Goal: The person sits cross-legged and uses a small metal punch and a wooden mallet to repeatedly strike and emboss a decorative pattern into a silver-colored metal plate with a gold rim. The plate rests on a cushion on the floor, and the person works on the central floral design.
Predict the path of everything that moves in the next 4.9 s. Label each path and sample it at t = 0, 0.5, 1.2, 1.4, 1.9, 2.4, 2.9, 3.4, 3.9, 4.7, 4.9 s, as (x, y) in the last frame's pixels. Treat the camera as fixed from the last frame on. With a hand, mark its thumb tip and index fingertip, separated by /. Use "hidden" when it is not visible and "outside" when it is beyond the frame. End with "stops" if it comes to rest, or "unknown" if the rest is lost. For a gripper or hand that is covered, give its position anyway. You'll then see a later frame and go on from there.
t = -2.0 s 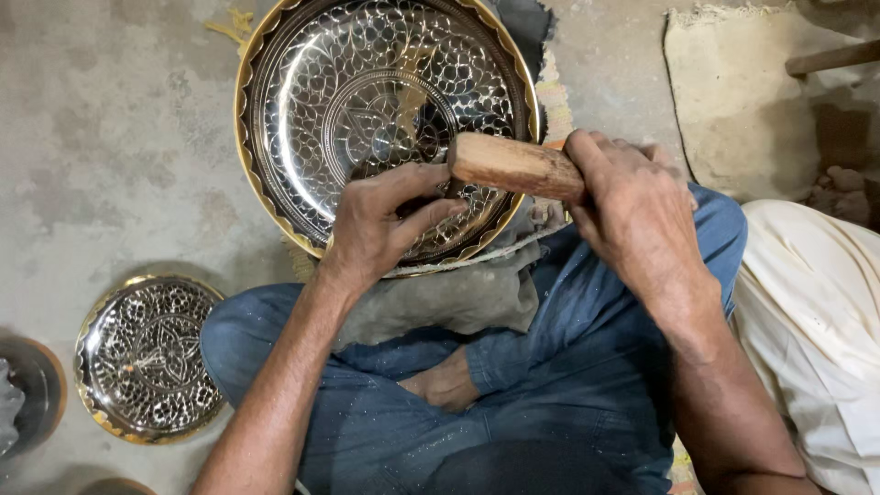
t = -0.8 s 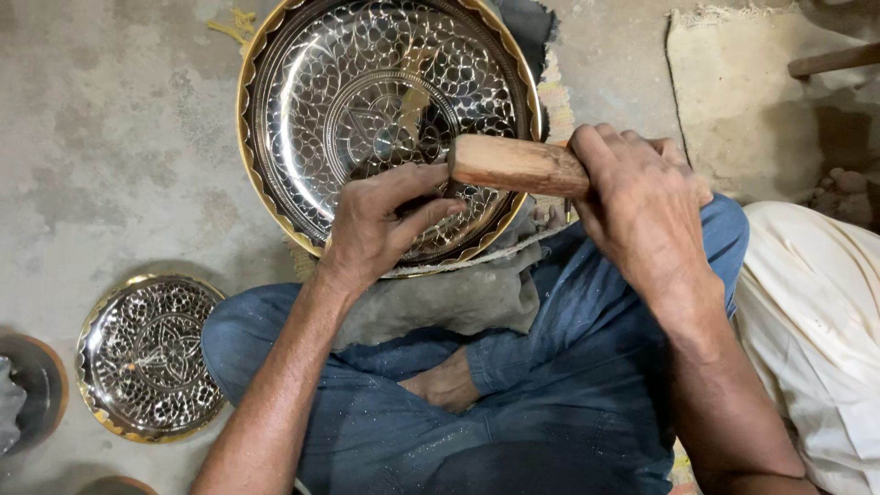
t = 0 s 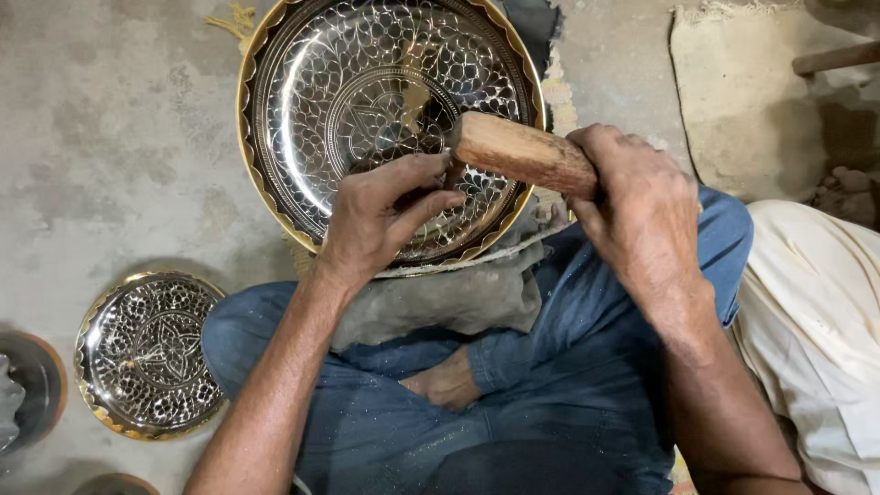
wooden mallet: (561, 165) (561, 173) (588, 140) (571, 154) (570, 160) (580, 157) (558, 170) (556, 173) (557, 173) (571, 170) (577, 157)
right hand: (577, 197)/(580, 149) (577, 191)/(590, 151) (572, 178)/(605, 143) (576, 179)/(595, 136) (571, 183)/(588, 148) (572, 189)/(594, 149) (570, 191)/(586, 152) (573, 196)/(589, 156) (571, 193)/(580, 154) (583, 193)/(595, 154) (580, 189)/(603, 149)

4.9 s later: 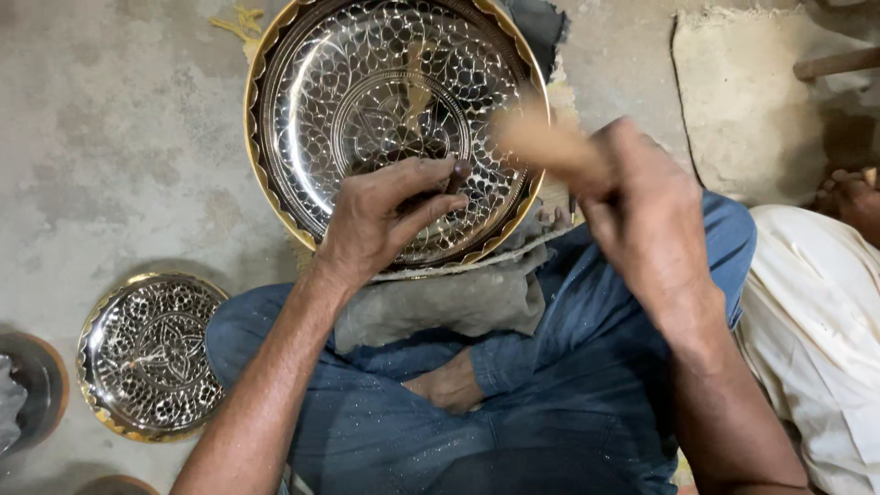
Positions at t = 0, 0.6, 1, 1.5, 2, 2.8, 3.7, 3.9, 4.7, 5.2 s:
wooden mallet: (580, 161) (602, 149) (578, 176) (588, 163) (590, 161) (565, 136) (595, 127) (562, 125) (559, 82) (550, 116)
small metal punch: (455, 177) (458, 174) (456, 179) (459, 179) (427, 167) (414, 166) (408, 166) (410, 176) (412, 169) (413, 169)
left hand: (456, 209)/(454, 173) (457, 208)/(458, 171) (457, 210)/(456, 174) (455, 211)/(454, 176) (440, 192)/(434, 162) (434, 185)/(422, 156) (430, 188)/(417, 165) stops
right hand: (584, 193)/(607, 153) (581, 185)/(611, 155) (586, 190)/(600, 158) (585, 189)/(605, 154) (584, 199)/(596, 160) (568, 152)/(563, 105) (570, 129)/(566, 89) (552, 124)/(556, 87) (543, 111)/(570, 63) (552, 136)/(563, 94)

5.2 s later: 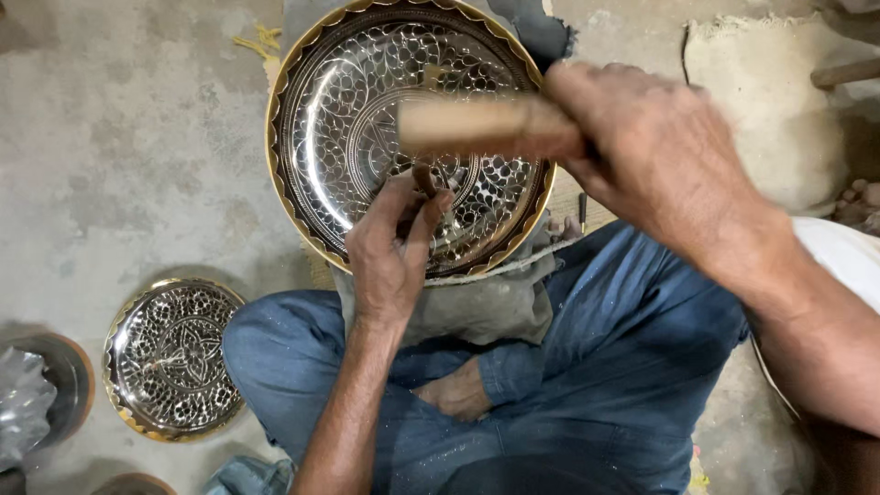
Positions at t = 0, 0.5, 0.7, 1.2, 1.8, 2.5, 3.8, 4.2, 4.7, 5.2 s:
wooden mallet: (557, 129) (562, 125) (567, 124) (573, 155) (578, 154) (559, 133) (578, 177) (577, 188) (571, 178) (587, 158)
small metal punch: (424, 180) (428, 182) (428, 183) (431, 191) (431, 191) (434, 185) (432, 187) (448, 167) (457, 171) (463, 170)
left hand: (442, 204)/(430, 181) (439, 206)/(426, 178) (439, 205)/(427, 175) (444, 208)/(431, 176) (439, 206)/(429, 173) (441, 208)/(427, 174) (441, 211)/(429, 175) (455, 199)/(448, 165) (465, 201)/(455, 168) (469, 200)/(461, 164)
right hand: (559, 148)/(569, 108) (569, 143)/(570, 121) (572, 148)/(582, 121) (581, 152)/(585, 124) (578, 142)/(585, 123) (572, 161)/(578, 117) (580, 194)/(587, 151) (583, 223)/(598, 175) (590, 210)/(591, 159) (597, 180)/(612, 139)

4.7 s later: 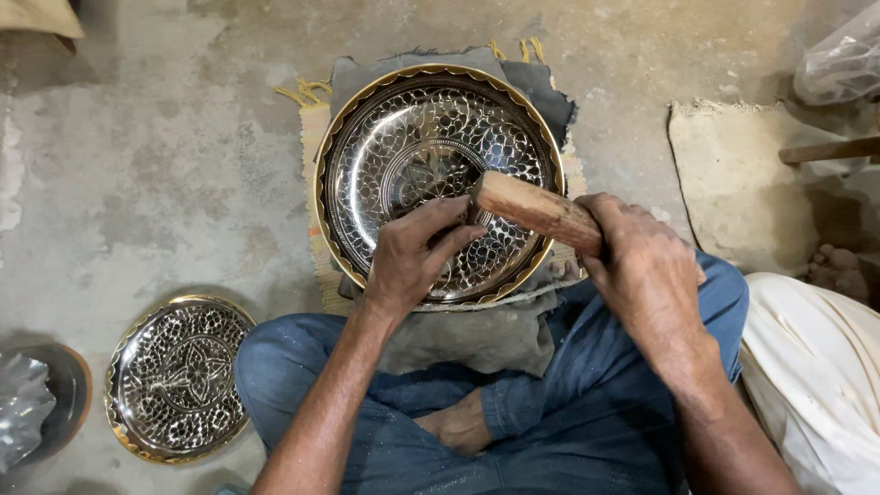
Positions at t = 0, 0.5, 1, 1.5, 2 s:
wooden mallet: (571, 224) (585, 208) (592, 200) (571, 225) (564, 224)
right hand: (587, 253)/(589, 209) (594, 227)/(607, 192) (587, 239)/(602, 198) (590, 253)/(601, 217) (576, 256)/(590, 221)

